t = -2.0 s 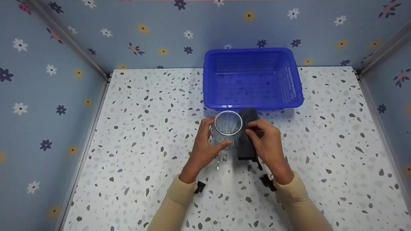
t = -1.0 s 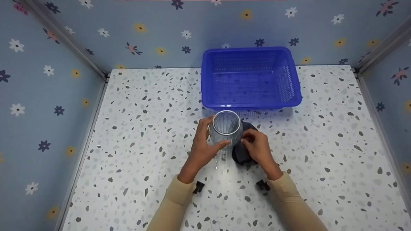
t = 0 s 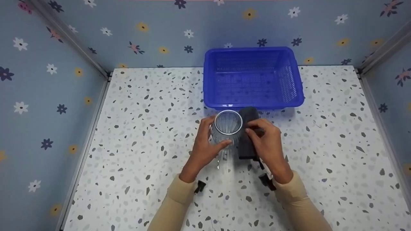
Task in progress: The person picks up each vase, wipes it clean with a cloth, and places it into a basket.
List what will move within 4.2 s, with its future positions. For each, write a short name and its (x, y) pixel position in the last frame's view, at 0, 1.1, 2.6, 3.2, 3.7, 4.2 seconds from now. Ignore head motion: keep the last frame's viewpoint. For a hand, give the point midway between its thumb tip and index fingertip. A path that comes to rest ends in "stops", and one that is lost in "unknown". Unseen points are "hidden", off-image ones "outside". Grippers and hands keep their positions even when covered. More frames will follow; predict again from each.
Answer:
dark grey cloth: (247, 133) (245, 145) (246, 133) (246, 137) (245, 144) (245, 145)
right hand: (241, 124) (238, 135) (240, 125) (243, 128) (239, 135) (239, 136)

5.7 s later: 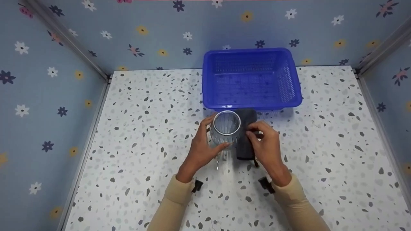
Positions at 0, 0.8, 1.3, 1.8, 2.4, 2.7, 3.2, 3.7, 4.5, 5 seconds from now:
dark grey cloth: (245, 134) (245, 133) (245, 132) (244, 137) (244, 144) (244, 141) (246, 133) (245, 132) (244, 141) (244, 142)
right hand: (242, 127) (241, 125) (240, 123) (241, 129) (238, 136) (240, 133) (240, 125) (240, 124) (239, 134) (238, 135)

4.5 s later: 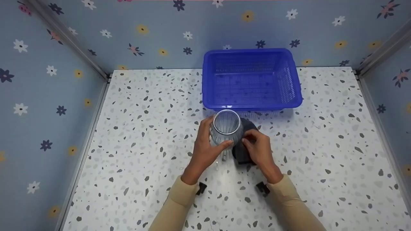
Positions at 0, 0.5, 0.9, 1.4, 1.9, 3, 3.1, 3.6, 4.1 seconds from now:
dark grey cloth: (244, 142) (244, 143) (245, 137) (245, 132) (245, 133) (243, 143) (243, 143) (243, 143) (245, 136)
right hand: (238, 134) (238, 135) (241, 129) (238, 124) (239, 125) (238, 136) (237, 136) (237, 136) (241, 128)

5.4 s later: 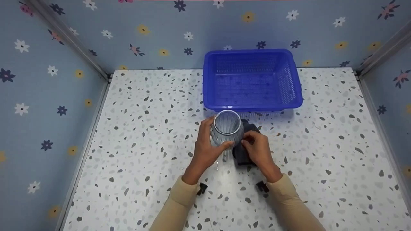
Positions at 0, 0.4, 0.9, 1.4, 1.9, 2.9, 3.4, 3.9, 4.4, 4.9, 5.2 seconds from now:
dark grey cloth: (244, 143) (244, 144) (245, 138) (245, 133) (245, 136) (244, 143) (246, 137) (245, 133) (244, 141) stops
right hand: (238, 136) (237, 137) (242, 130) (239, 125) (242, 129) (237, 136) (242, 128) (239, 125) (241, 133) (237, 137) (238, 136)

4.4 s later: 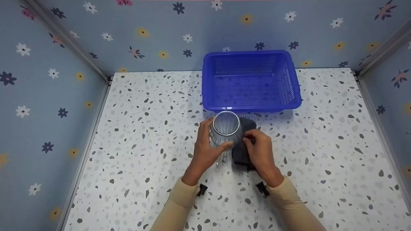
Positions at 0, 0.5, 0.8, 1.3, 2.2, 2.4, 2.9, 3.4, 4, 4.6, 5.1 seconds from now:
dark grey cloth: (243, 142) (244, 145) (243, 145) (245, 135) (243, 136) (241, 136) (241, 134) (241, 134) (240, 136) (241, 145) (241, 142)
right hand: (240, 134) (237, 138) (237, 137) (241, 127) (239, 127) (237, 127) (237, 125) (235, 125) (237, 129) (233, 137) (236, 134)

